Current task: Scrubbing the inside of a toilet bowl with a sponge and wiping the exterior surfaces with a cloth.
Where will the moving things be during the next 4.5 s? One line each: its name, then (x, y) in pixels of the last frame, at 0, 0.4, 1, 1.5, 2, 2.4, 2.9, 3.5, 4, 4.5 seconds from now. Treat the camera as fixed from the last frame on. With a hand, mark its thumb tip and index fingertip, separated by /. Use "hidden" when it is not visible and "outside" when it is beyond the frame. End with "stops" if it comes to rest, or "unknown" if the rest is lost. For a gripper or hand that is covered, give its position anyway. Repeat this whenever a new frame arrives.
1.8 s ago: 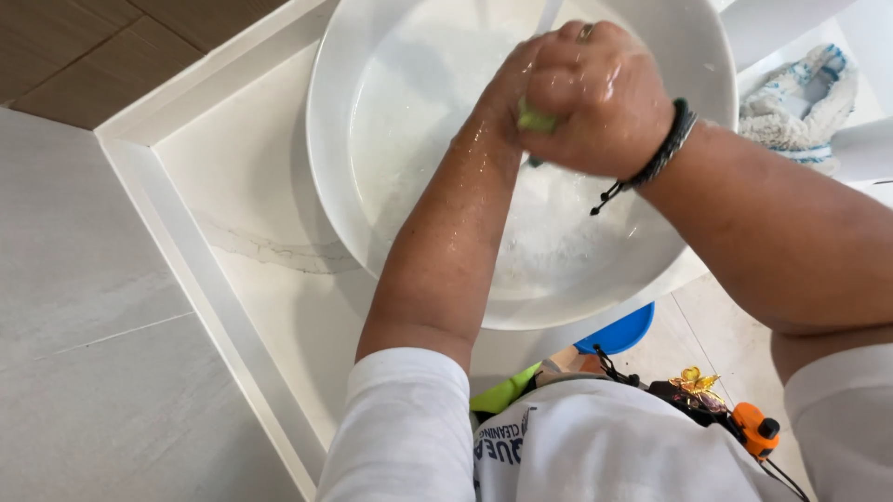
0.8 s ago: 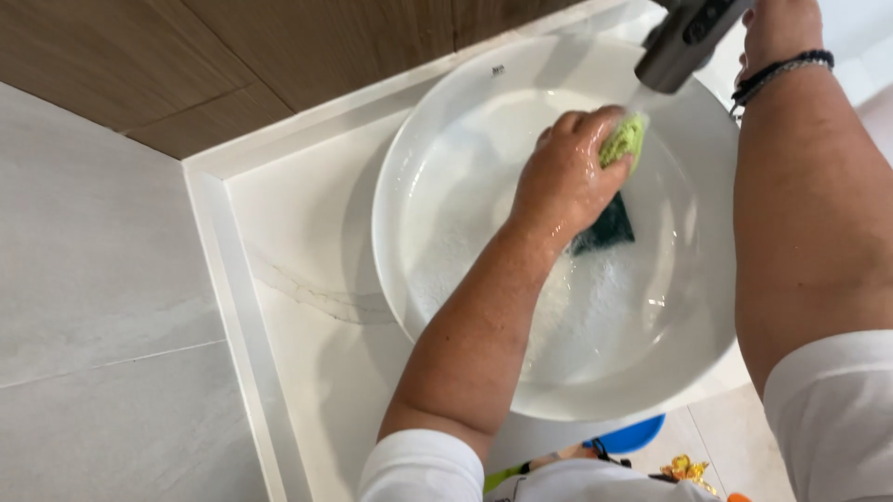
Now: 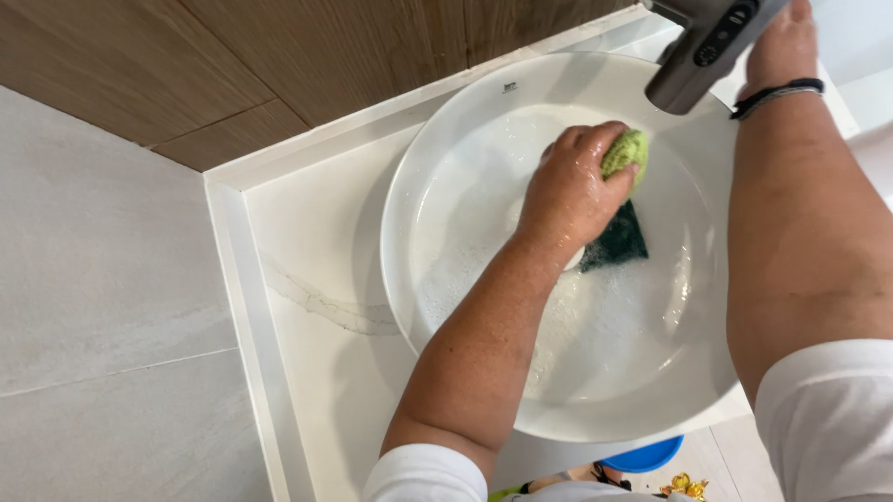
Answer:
light green cloth: (625, 155) (622, 158) (624, 170) (630, 239) outside outside outside outside outside outside
left hand: (632, 169)/(618, 125) (617, 141)/(609, 114) (633, 140)/(655, 145) (663, 213)/(670, 219) outside outside outside unknown
right hand: outside (726, 117)/(669, 119) (616, 164)/(627, 170) (638, 305)/(644, 293) outside outside outside outside outside outside

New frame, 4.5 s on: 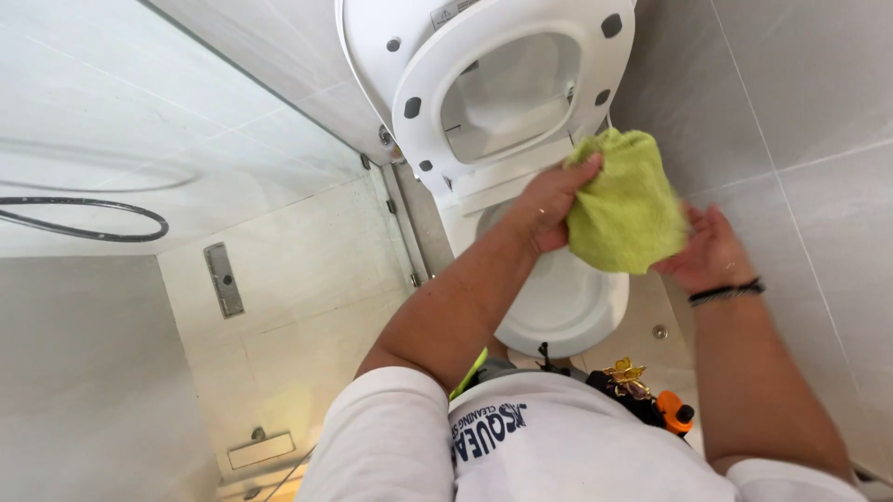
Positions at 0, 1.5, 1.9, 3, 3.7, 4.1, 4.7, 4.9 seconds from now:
light green cloth: (622, 202) (428, 98) (419, 141) (581, 153) (518, 55) (593, 126) (551, 164) (519, 175)
white toilet seat: (509, 95) (527, 73) (507, 86) (495, 92) (509, 91) (499, 89) (494, 95) (488, 97)
left hand: (598, 155)/(621, 163) (420, 10)/(446, 50) (432, 32)/(446, 63) (426, 65)/(433, 57) (431, 61)/(429, 54) (425, 56)/(423, 50) (431, 61)/(431, 51) (428, 64)/(428, 52)
right hand: (707, 197)/(654, 191) (415, 124)/(436, 89) (408, 163)/(405, 149) (571, 169)/(563, 159) (508, 82)/(534, 39) (604, 113)/(628, 111) (578, 146)/(565, 139) (541, 161)/(527, 155)

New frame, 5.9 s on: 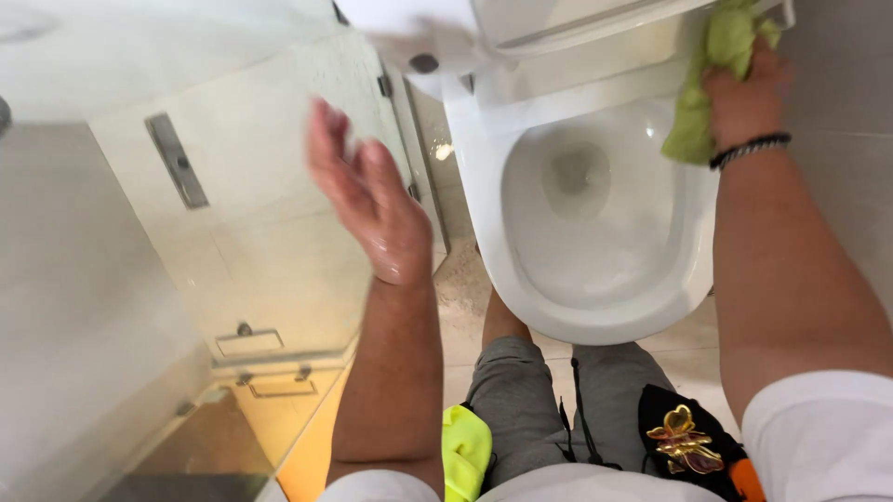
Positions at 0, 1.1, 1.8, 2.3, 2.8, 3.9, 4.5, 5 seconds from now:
light green cloth: (714, 77) (483, 126) (438, 101) (449, 126) (459, 150) (466, 130) (662, 97) (821, 84)
left hand: (378, 147)/(328, 113) (430, 283)/(410, 258) (418, 283)/(401, 258) (417, 290)/(401, 266) (415, 291)/(400, 267) (430, 291)/(416, 267) (495, 266)/(483, 242) (501, 251)/(483, 229)
right hand: (708, 72)/(746, 35) (487, 98)/(491, 70) (452, 108)/(449, 70) (456, 151)/(451, 118) (470, 154)/(469, 129) (484, 140)/(466, 125) (683, 110)/(667, 102) (841, 63)/(848, 39)

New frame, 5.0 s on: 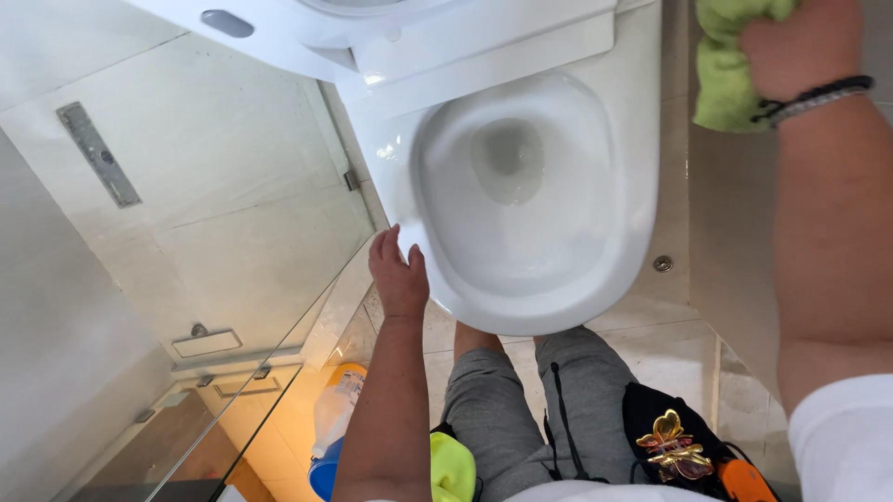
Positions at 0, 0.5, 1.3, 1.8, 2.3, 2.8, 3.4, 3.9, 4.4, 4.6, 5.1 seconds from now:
light green cloth: (731, 59) (634, 43) (654, 36) (714, 56) (645, 54) (663, 75) (643, 84) (613, 100) (626, 174) (631, 200) (507, 306)
left hand: (417, 249)/(397, 227) (421, 226)/(379, 212) (431, 226)/(377, 206) (433, 229)/(378, 208) (435, 228)/(380, 207) (432, 228)/(376, 207) (435, 230)/(378, 208) (434, 229)/(378, 206) (431, 230)/(375, 208) (427, 229)/(371, 206) (407, 258)/(365, 240)
right hand: (749, 34)/(755, 7) (675, 41)/(661, 33) (659, 44)/(668, 40) (664, 58)/(650, 31) (657, 57)/(639, 26) (658, 66)/(663, 54) (626, 116)/(631, 81) (578, 137)/(563, 118) unknown

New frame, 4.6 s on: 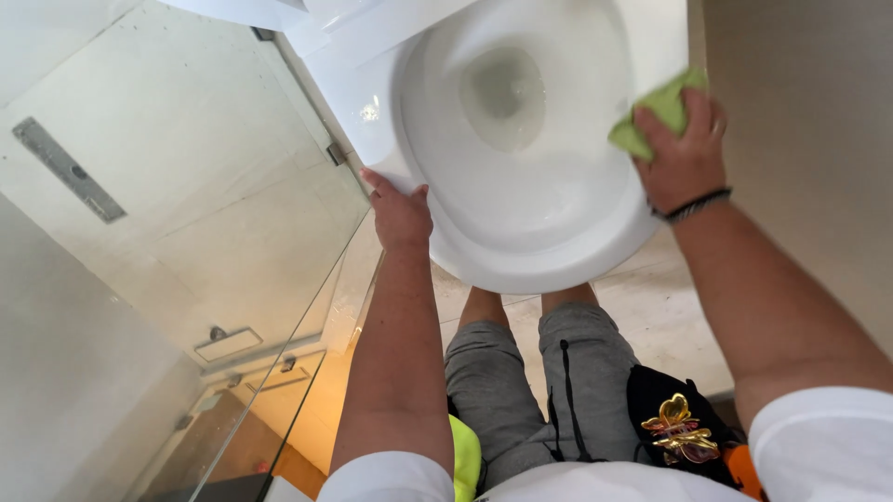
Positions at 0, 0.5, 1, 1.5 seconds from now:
light green cloth: (656, 112) (526, 258) (396, 255) (432, 264)
left hand: (424, 187)/(357, 171) (406, 223)/(358, 211) (407, 289)/(388, 258) (458, 280)/(425, 254)
right hand: (631, 153)/(635, 121) (492, 270)/(514, 243) (406, 267)/(393, 227) (465, 245)/(457, 224)

